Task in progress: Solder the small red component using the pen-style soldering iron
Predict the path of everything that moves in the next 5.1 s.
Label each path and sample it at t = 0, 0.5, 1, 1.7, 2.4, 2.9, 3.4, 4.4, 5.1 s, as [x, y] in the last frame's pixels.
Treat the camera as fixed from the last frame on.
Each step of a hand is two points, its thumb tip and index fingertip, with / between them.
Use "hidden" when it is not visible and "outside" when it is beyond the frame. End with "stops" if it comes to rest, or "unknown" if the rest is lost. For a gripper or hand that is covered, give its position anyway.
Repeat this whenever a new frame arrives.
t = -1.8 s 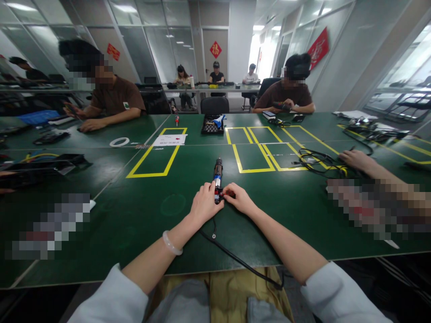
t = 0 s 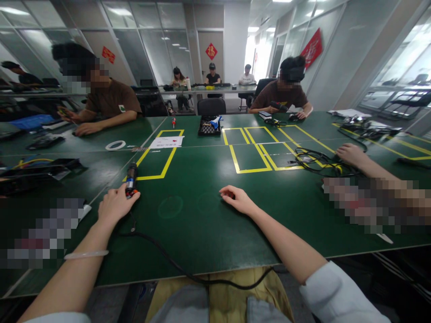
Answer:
black and blue corded pen-style soldering iron: [131, 180] [129, 179] [126, 182] [126, 182] [126, 182] [126, 182] [132, 182] [213, 182] [212, 181]
small red component: [133, 193] [172, 194] [217, 196] [217, 196] [215, 198] [215, 198] [215, 198] [219, 197] [217, 195]
left hand: [139, 191]/[127, 185] [138, 188]/[132, 189] [216, 195]/[219, 186] [218, 199]/[217, 197] [216, 201]/[215, 198] [159, 182]/[151, 175] [145, 196]/[134, 191] [218, 203]/[213, 183] [218, 196]/[212, 181]

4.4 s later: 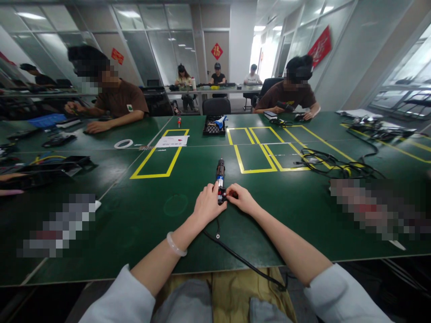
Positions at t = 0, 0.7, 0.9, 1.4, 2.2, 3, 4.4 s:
black and blue corded pen-style soldering iron: [220, 180] [219, 180] [217, 178] [175, 174] [146, 174] [143, 174] [147, 175]
small red component: [225, 196] [223, 194] [216, 194] [173, 187] [148, 184] [220, 194] [223, 196]
left hand: [225, 202]/[220, 182] [224, 195]/[218, 180] [220, 195]/[214, 180] [179, 185]/[171, 177] [151, 185]/[147, 184] [222, 191]/[222, 187] [157, 187]/[146, 181]

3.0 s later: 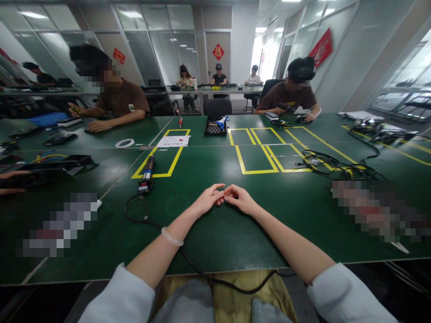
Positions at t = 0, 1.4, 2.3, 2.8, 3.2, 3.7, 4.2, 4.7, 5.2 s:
black and blue corded pen-style soldering iron: [147, 174] [150, 175] [220, 183] [221, 184] [222, 183] [221, 182] [189, 178] [139, 177] [138, 175]
small red component: [224, 195] [227, 196] [229, 195] [225, 199] [224, 198] [221, 197] [185, 191] [136, 189] hidden
left hand: [226, 192]/[226, 187] [160, 186]/[149, 180] [222, 204]/[219, 186] [223, 205]/[220, 186] [224, 204]/[220, 185] [224, 200]/[219, 183] [189, 192]/[182, 180] [143, 188]/[132, 185] [139, 187]/[131, 186]

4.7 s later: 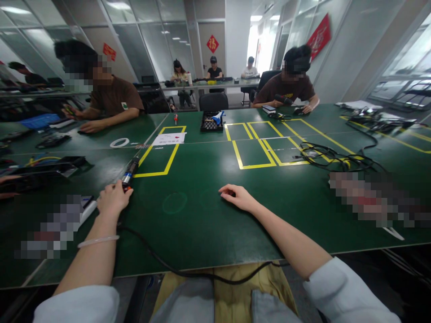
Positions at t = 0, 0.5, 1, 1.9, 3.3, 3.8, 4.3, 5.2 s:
black and blue corded pen-style soldering iron: [128, 177] [126, 175] [127, 177] [127, 177] [127, 177] [134, 168] [134, 176] [215, 178]
small red component: [127, 189] hidden hidden [220, 193] [220, 194] [221, 194] [219, 193] [222, 191]
left hand: [134, 188]/[122, 185] [129, 187]/[121, 186] [211, 188]/[213, 179] [221, 194]/[220, 194] [218, 194]/[217, 190] [147, 181]/[137, 173] [147, 189]/[136, 183] [221, 198]/[215, 182]

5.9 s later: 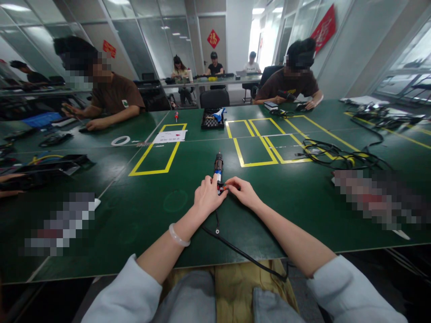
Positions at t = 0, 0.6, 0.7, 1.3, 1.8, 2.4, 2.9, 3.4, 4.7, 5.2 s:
black and blue corded pen-style soldering iron: [218, 174] [186, 176] [172, 175] [129, 175] [127, 178] [127, 178] [127, 178] [127, 178] [127, 178] hidden
small red component: [222, 188] [185, 191] [171, 189] [129, 188] [199, 189] [223, 189] [222, 190] [222, 190] stops
left hand: [227, 191]/[219, 176] [190, 192]/[183, 177] [176, 190]/[169, 177] [134, 187]/[123, 187] [200, 183]/[201, 183] [216, 185]/[220, 190] [217, 188]/[221, 189] [218, 187]/[223, 187] [199, 178]/[200, 172] unknown
right hand: [229, 187]/[225, 185] [228, 189]/[225, 189] [228, 190]/[225, 189] [228, 191]/[225, 191] [224, 192]/[222, 192] [223, 192]/[225, 189] [223, 192]/[226, 189] [224, 193]/[224, 189] stops

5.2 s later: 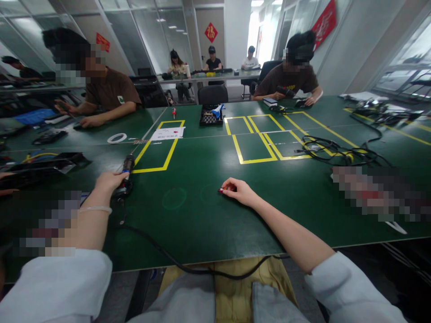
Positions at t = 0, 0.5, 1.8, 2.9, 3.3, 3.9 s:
black and blue corded pen-style soldering iron: hidden hidden [211, 175] [193, 169] [140, 167] [125, 171]
small red component: [221, 190] [220, 190] [219, 189] hidden hidden [123, 180]
right hand: [223, 192]/[223, 189] [222, 192]/[222, 189] [226, 188]/[221, 187] [232, 178]/[227, 185] [231, 180]/[227, 187] [229, 182]/[226, 188]

